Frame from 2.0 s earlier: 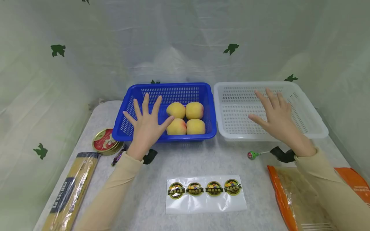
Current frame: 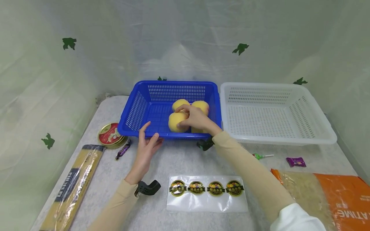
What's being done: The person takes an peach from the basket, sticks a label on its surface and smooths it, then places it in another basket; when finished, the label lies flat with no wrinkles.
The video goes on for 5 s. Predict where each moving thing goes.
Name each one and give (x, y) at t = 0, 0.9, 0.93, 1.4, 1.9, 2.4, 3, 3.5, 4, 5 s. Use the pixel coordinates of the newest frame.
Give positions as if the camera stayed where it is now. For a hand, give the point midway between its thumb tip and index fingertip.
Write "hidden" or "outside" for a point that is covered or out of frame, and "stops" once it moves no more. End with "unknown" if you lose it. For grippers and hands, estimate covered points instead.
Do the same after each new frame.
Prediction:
yellow peach: (178, 123) (200, 146) (202, 149) (208, 159) stops
round black and gold label: (235, 188) (235, 188) (235, 188) (235, 188) (235, 188) (235, 188) (234, 189) (228, 176) (212, 161) (211, 159)
left hand: (148, 128) (148, 128) (148, 128) (148, 129) (149, 128) (197, 182) (207, 206) (208, 202) (201, 167) (203, 160)
right hand: (171, 119) (197, 143) (198, 145) (203, 157) (208, 157) (223, 167) (227, 184) (224, 169) (207, 154) (208, 161)

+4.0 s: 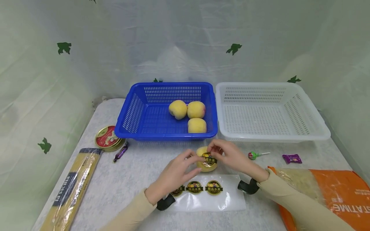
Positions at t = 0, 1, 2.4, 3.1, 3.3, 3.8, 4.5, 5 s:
left hand: (198, 166) (200, 160) (199, 155) (202, 161) (202, 161) (198, 156) (202, 161) (204, 158)
right hand: (204, 154) (205, 161) (207, 151) (208, 156) (208, 158) (208, 155) (225, 152) (281, 140)

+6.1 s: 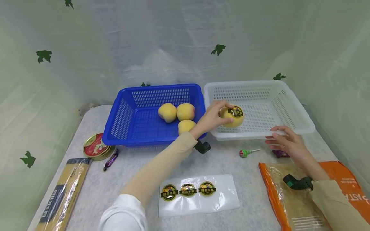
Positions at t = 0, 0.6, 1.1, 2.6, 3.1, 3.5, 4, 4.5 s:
yellow peach: (232, 117) (224, 125) stops
yellow peach: (186, 127) (186, 127) (186, 127) (182, 128) (181, 128) (181, 121) (196, 153) (202, 161)
round black and gold label: (235, 112) (227, 124) stops
left hand: (229, 115) (222, 119) (176, 128) (139, 135) stops
right hand: (267, 132) (267, 133) (262, 131) (173, 128) (171, 129) (171, 117) (187, 150) (192, 159)

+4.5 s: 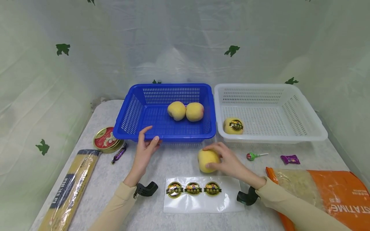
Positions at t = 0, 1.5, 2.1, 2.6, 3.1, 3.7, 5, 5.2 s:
round black and gold label: (212, 189) (212, 193) (216, 165) (212, 161) stops
left hand: (149, 132) (198, 206) (199, 177) (205, 164) (205, 163) (202, 160) (204, 162) (206, 161)
right hand: (199, 158) (209, 197) (210, 161) (207, 158) (209, 161) (210, 157) (204, 150) (205, 150)

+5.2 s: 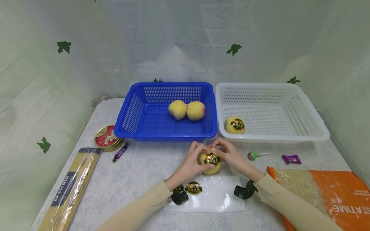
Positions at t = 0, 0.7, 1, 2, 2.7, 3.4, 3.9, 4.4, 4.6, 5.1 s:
yellow peach: (210, 162) (209, 162) (210, 162) (210, 162) (239, 111) (238, 103) (237, 111) stops
round black and gold label: (212, 160) (209, 159) (210, 161) (213, 160) (242, 108) (241, 99) (240, 107) stops
left hand: (207, 160) (206, 159) (209, 162) (210, 161) (238, 110) (237, 100) (232, 105) (211, 96) (194, 108) (164, 139)
right hand: (206, 149) (209, 154) (209, 156) (250, 142) (272, 136) (272, 137) (272, 137) (272, 134) (267, 128) (217, 102)

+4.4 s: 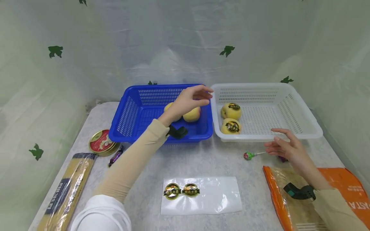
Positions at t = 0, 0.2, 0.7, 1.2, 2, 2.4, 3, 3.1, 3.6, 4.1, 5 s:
yellow peach: (192, 115) (192, 115) (192, 115) (192, 115) (187, 115) (181, 110) (189, 112) (193, 119) (206, 161) stops
yellow peach with red blush: (168, 108) (168, 108) (168, 108) (168, 108) (168, 108) (165, 112) (154, 121) stops
left hand: (206, 97) (189, 109) (160, 141) (154, 135) (154, 135) (154, 135) (153, 135) (153, 135) (154, 135) (153, 135) (180, 191)
right hand: (267, 133) (261, 127) (211, 103) (180, 95) (177, 112) (174, 106) (184, 106) (188, 113) (199, 157) (197, 160) (189, 194)

